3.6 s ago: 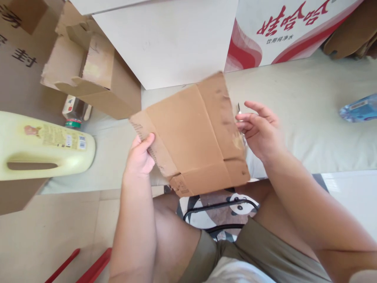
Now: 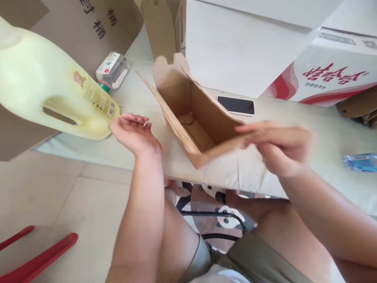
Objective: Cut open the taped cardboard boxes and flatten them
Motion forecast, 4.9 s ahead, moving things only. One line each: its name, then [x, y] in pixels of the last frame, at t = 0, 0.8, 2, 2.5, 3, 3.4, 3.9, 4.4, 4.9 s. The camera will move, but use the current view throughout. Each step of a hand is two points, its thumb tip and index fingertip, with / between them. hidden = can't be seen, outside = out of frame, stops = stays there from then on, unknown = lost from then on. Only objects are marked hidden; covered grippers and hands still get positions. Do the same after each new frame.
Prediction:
small taped brown cardboard box: [194, 118] [238, 139] [216, 131] [237, 116] [232, 133] [233, 139] [229, 143] [231, 146] [233, 145]
white utility knife: [269, 143] [269, 143] [269, 143] [269, 143] [269, 143] [269, 143] [269, 143] [275, 137] [374, 167]
right hand: [252, 139]/[241, 152] [286, 158]/[278, 138] [290, 153]/[281, 131] [270, 165]/[258, 133] [282, 149]/[268, 136] [279, 151]/[264, 138] [274, 143]/[258, 139] [272, 142]/[262, 134] outside/[335, 168]

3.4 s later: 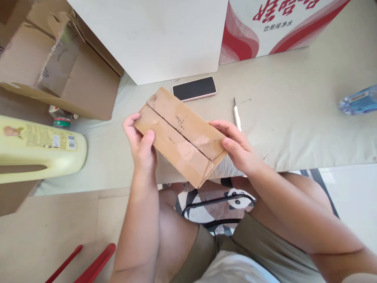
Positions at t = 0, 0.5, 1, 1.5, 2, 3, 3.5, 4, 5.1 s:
small taped brown cardboard box: [181, 136] [186, 140] [188, 142] [189, 141] [188, 141] [186, 140] stops
white utility knife: [237, 116] [237, 116] [231, 116] [261, 154] [249, 186] [272, 176] [269, 180] [280, 169] [269, 188]
left hand: [154, 134]/[138, 117] [156, 134]/[140, 122] [159, 135]/[144, 123] [158, 135]/[146, 123] [158, 135]/[146, 124] [159, 134]/[145, 123] [152, 139]/[137, 115] [151, 137]/[141, 118] [152, 135]/[141, 117]
right hand: [220, 139]/[208, 126] [226, 126]/[215, 125] [232, 123]/[222, 116] [278, 160]/[241, 158] [229, 168]/[214, 176] [239, 159]/[227, 177] [262, 165]/[236, 180] [284, 151]/[249, 169] [247, 180]/[227, 185]

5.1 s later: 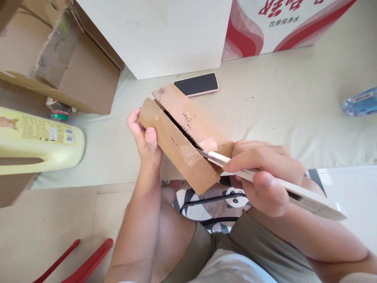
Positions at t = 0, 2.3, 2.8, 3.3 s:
small taped brown cardboard box: [184, 138] [161, 141] [169, 132] [163, 131]
white utility knife: [274, 183] [236, 112] stops
left hand: [151, 130]/[140, 111] [116, 122]/[123, 115] [137, 124]/[136, 127] [107, 121]/[115, 128]
right hand: [249, 176]/[227, 181] [204, 180]/[188, 150] [205, 161]/[207, 122] [206, 154]/[209, 120]

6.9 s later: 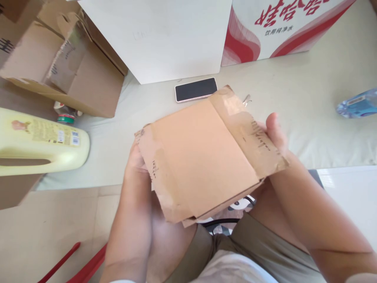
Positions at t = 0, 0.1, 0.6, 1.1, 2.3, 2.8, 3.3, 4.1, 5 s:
small taped brown cardboard box: [203, 156] [199, 151] [193, 148] [181, 117] hidden outside hidden hidden hidden
brown cardboard box with tape patch: [70, 67] [70, 67] [70, 67] [70, 67] [70, 67] [70, 67] [70, 67] [76, 80] [181, 145]
left hand: [156, 128]/[155, 130] [155, 128]/[155, 130] [146, 124]/[158, 129] [152, 128]/[152, 125] [142, 127]/[146, 126] [148, 125]/[152, 124] [137, 127]/[137, 132] [84, 144]/[95, 147] unknown
right hand: [274, 108]/[227, 128] [275, 107]/[227, 130] [233, 130]/[228, 136] [245, 111]/[249, 104] unknown

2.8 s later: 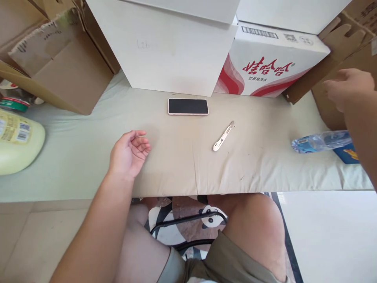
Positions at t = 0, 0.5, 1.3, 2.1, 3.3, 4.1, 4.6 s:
brown cardboard box with tape patch: [59, 63] [59, 63] [54, 67] [169, 159] [182, 165] [154, 110] [175, 98]
left hand: [135, 133]/[141, 133] [122, 133]/[122, 140] [42, 145]/[59, 151] unknown

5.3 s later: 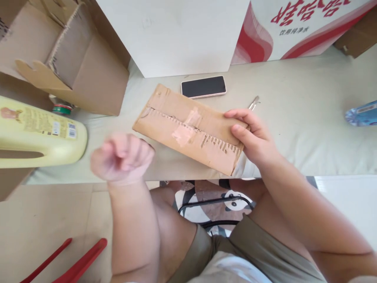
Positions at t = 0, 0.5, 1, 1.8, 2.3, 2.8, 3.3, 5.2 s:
brown cardboard box with tape patch: [191, 130] [192, 134] [202, 139] [206, 144] [206, 144] [206, 142] [202, 141] [211, 147]
white utility knife: [253, 105] [253, 105] [253, 105] [253, 105] [253, 105] [253, 105] [253, 105] [272, 143]
left hand: [104, 143]/[127, 163] [157, 123]/[155, 108] [168, 133]/[165, 117] [176, 137]/[174, 123] [177, 135]/[175, 122] [177, 135]/[175, 122] [179, 137]/[176, 121] [173, 134]/[176, 120]
right hand: [229, 126]/[221, 118] [227, 123]/[219, 118] [235, 122]/[225, 118] [220, 146]/[210, 127] [220, 149]/[205, 139] [220, 148]/[207, 139] [221, 149]/[208, 131] [289, 130]/[259, 143]

